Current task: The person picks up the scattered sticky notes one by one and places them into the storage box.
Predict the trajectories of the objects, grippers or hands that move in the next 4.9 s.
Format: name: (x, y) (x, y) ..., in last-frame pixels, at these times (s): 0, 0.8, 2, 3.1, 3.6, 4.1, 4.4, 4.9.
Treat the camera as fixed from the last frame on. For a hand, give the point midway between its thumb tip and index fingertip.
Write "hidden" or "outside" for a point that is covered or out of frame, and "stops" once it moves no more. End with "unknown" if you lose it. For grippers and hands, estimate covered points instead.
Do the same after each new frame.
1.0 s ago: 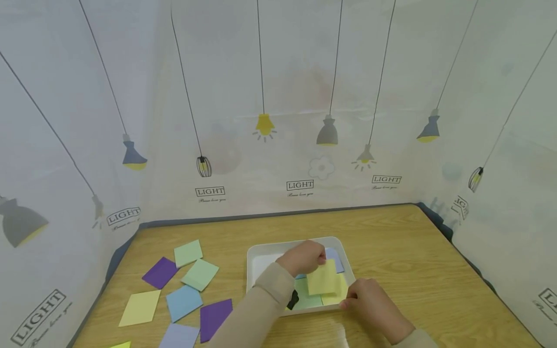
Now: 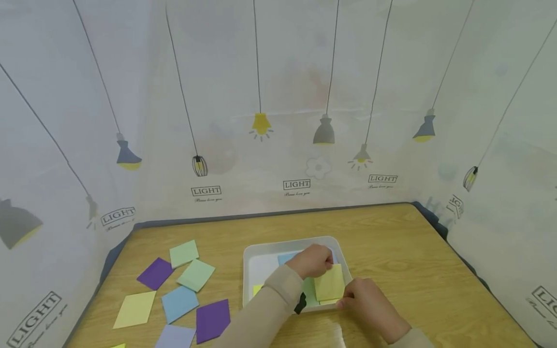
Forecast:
left hand: (329, 263) (331, 267) (329, 274) (316, 258) (298, 251) (276, 251) (265, 249) (246, 254)

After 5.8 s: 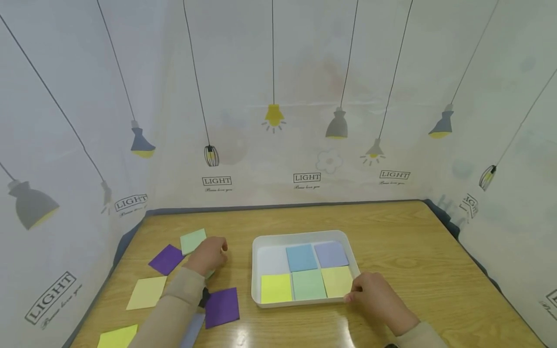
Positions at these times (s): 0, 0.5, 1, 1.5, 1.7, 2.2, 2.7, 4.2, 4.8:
light green sticky note pad: (206, 263) (206, 263) (212, 264) (210, 262) (211, 262) (211, 263) (212, 264) (220, 252) (229, 246)
left hand: (229, 250) (222, 251) (220, 253) (217, 251) (216, 251) (215, 252) (215, 252) (225, 233) (227, 228)

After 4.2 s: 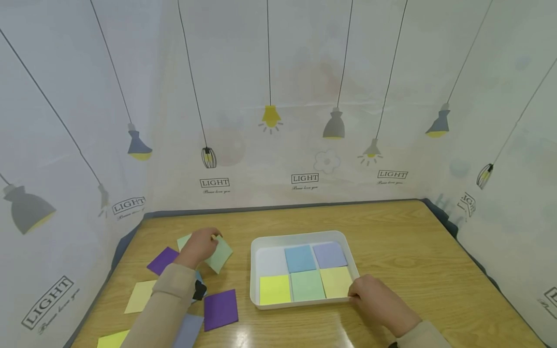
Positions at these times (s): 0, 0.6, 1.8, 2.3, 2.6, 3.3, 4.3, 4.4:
light green sticky note pad: (218, 254) (226, 247) (260, 246) (279, 251) (287, 256) (300, 267) (306, 278) (307, 280)
left hand: (223, 235) (225, 230) (252, 235) (270, 238) (279, 241) (292, 251) (297, 261) (297, 263)

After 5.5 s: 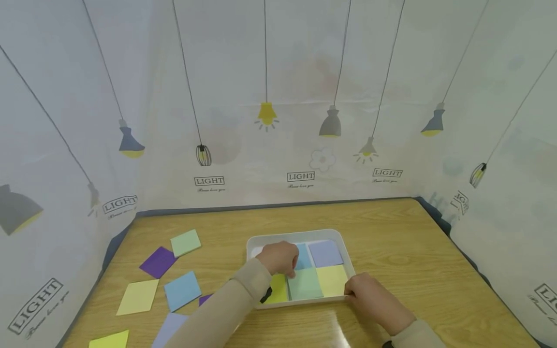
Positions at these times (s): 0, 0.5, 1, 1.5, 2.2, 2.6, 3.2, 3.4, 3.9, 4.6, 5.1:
left hand: (293, 268) (291, 262) (288, 262) (288, 261) (281, 256) (269, 247) (251, 241) (243, 240) (223, 238) (205, 235) (203, 239)

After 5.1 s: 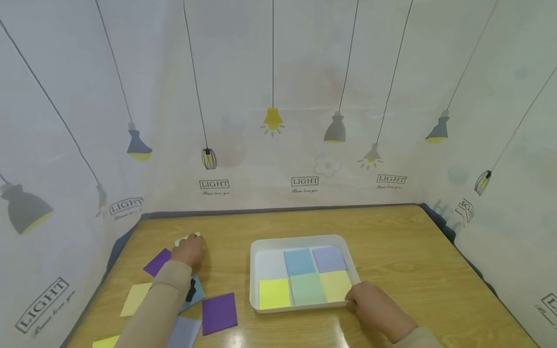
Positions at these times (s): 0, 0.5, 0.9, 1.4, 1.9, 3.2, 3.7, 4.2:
light green sticky note pad: (188, 239) (191, 241) (196, 241) (195, 241) (196, 242) (197, 247) (206, 247) (220, 242)
left hand: (207, 241) (205, 240) (203, 237) (202, 239) (201, 237) (200, 230) (208, 228) (222, 223)

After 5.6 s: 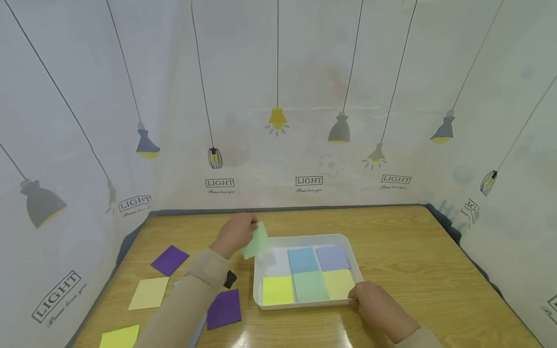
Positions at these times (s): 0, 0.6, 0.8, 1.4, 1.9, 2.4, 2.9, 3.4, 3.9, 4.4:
light green sticky note pad: (256, 241) (267, 249) (273, 253) (291, 267) (304, 279) (311, 281) (315, 285) stops
left hand: (259, 224) (273, 232) (278, 236) (295, 249) (309, 261) (316, 262) (320, 265) (322, 266) (320, 270) (322, 272)

